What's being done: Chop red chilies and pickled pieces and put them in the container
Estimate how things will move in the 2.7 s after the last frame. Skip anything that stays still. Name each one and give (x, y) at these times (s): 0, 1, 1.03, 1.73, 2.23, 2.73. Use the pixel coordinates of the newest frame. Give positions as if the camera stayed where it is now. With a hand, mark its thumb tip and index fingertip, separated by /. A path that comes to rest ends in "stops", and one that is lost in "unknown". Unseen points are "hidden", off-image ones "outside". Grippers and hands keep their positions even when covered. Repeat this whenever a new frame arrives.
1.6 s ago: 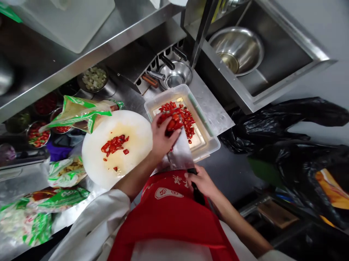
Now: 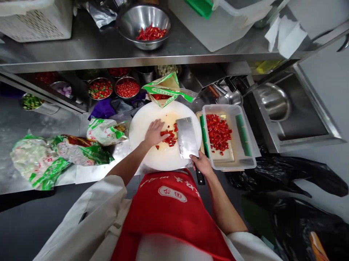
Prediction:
steel cleaver with black handle: (188, 139) (173, 154) (173, 153) (253, 149) (268, 149) (260, 140)
small pile of chopped red chilies: (169, 137) (166, 137) (167, 136) (242, 134) hidden hidden
left hand: (168, 134)/(164, 123) (173, 137)/(170, 133) (172, 137)/(169, 132) (232, 128)/(232, 129) (186, 133)/(183, 130) (224, 141)/(223, 134)
right hand: (190, 155)/(193, 157) (173, 166)/(176, 166) (172, 165)/(176, 166) (251, 171)/(253, 173) (263, 167)/(266, 170) (257, 160)/(259, 163)

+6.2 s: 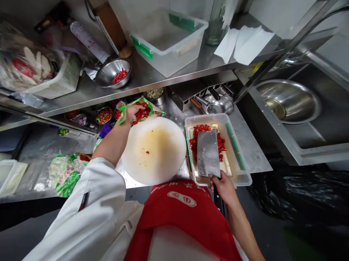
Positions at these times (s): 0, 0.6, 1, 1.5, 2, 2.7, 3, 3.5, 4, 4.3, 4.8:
steel cleaver with black handle: (209, 155) (198, 150) (182, 154) (177, 158) (177, 155) stops
handful of pickled red chilies: (141, 114) (148, 153) (152, 152) (147, 152) (143, 151) (151, 151) (151, 150) (154, 156) (153, 156) (155, 157) (152, 157)
left hand: (147, 106)/(145, 106) (148, 157)/(151, 149) (152, 161)/(155, 147) (159, 151)/(160, 151) (157, 144)/(159, 145) (149, 149)/(147, 145) (151, 159)/(149, 149) (159, 148)/(155, 144) (159, 143)/(155, 142) (159, 144)/(162, 140) (153, 163)/(155, 150)
right hand: (209, 174)/(213, 175) (203, 171)/(207, 172) (189, 175)/(192, 175) (181, 177)/(185, 177) (182, 175)/(183, 174) (183, 173)/(184, 173) stops

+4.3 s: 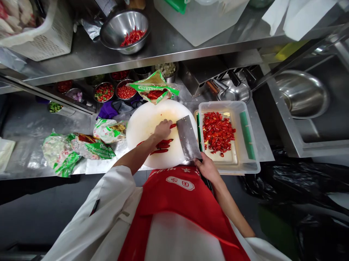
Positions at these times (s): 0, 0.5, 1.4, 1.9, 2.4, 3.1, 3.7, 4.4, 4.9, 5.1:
steel cleaver with black handle: (189, 139) (188, 139) (177, 139) (172, 135) (172, 137) (164, 130) (171, 137) (171, 140) (163, 133) (164, 139)
left hand: (168, 129)/(171, 125) (161, 148)/(163, 135) (165, 144)/(166, 138) (164, 145)/(167, 140) (164, 144)/(166, 138) (163, 142)/(164, 139) (163, 140)/(164, 140) (161, 141)/(162, 140) (158, 143)/(159, 140) (158, 142)/(159, 140)
right hand: (194, 159)/(196, 160) (194, 158)/(195, 159) (190, 157)/(188, 154) (188, 152)/(189, 152) (189, 152)/(190, 153) (180, 145)/(181, 146) (183, 151)/(184, 151) (182, 155)/(184, 155) (178, 150)/(179, 149) (179, 156)/(181, 156)

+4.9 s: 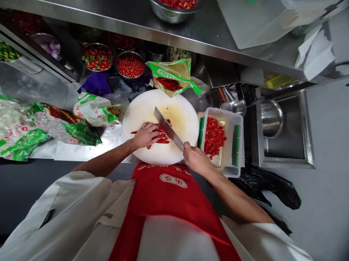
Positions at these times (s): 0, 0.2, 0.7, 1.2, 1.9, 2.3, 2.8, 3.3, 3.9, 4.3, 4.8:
steel cleaver with black handle: (170, 130) (169, 136) (161, 123) (166, 137) (167, 138) (166, 140) (160, 131) (150, 126) (150, 134) (157, 139) (142, 134)
left hand: (160, 138)/(160, 135) (160, 138)/(160, 135) (159, 140)/(160, 136) (157, 142)/(158, 138) (155, 143)/(156, 139) (155, 141)/(156, 139) (153, 143)/(153, 140) (153, 142)/(153, 141) (153, 144)/(154, 143) (149, 148)/(151, 145) (147, 148)/(151, 145)
right hand: (183, 151)/(183, 150) (183, 157)/(183, 156) (172, 143)/(173, 142) (180, 159)/(180, 158) (181, 160)/(181, 159) (176, 158)/(176, 157) (174, 154)/(175, 152) (165, 146)/(165, 145) (167, 154)/(168, 152) (175, 159)/(176, 157) (163, 152)/(161, 149)

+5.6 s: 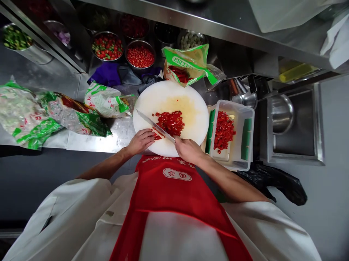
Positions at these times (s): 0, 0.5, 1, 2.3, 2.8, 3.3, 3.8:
steel cleaver with black handle: (156, 127) (160, 137) (160, 140) (178, 148) (225, 151) (236, 168) (206, 140)
handful of pickled red chilies: (169, 123) (169, 125) (168, 124) (167, 120) (218, 123) (223, 131) (223, 131)
left hand: (153, 141)/(155, 139) (149, 139)/(152, 138) (148, 140)/(149, 139) (181, 132)/(176, 122) (237, 146)/(239, 130) (231, 114)/(227, 111) (179, 118)/(178, 108)
right hand: (176, 146)/(176, 143) (180, 155)/(179, 152) (180, 159)/(180, 158) (178, 158)/(179, 158) (223, 165)/(223, 165) (239, 192)/(236, 187) (203, 160)/(204, 159)

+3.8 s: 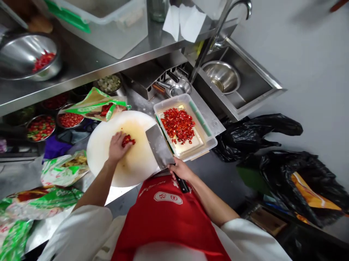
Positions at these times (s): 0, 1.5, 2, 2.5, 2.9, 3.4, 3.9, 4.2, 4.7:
steel cleaver with black handle: (160, 147) (213, 146) (216, 143) (232, 143) (220, 142) (212, 137) (225, 131) (226, 125) (215, 111)
shallow steel bowl: hidden (184, 84) (187, 86) (190, 87) (186, 84) (186, 83) (183, 77) (189, 77) (137, 167)
left hand: (132, 143)/(127, 135) (186, 87)/(183, 90) unknown
right hand: (167, 167)/(169, 165) (212, 164)/(213, 166) (217, 160)/(215, 162) (227, 157)/(227, 163) (216, 157)/(216, 161) (209, 152)/(206, 156) (220, 146)/(220, 150) (221, 142)/(221, 145) (212, 139)/(213, 141)

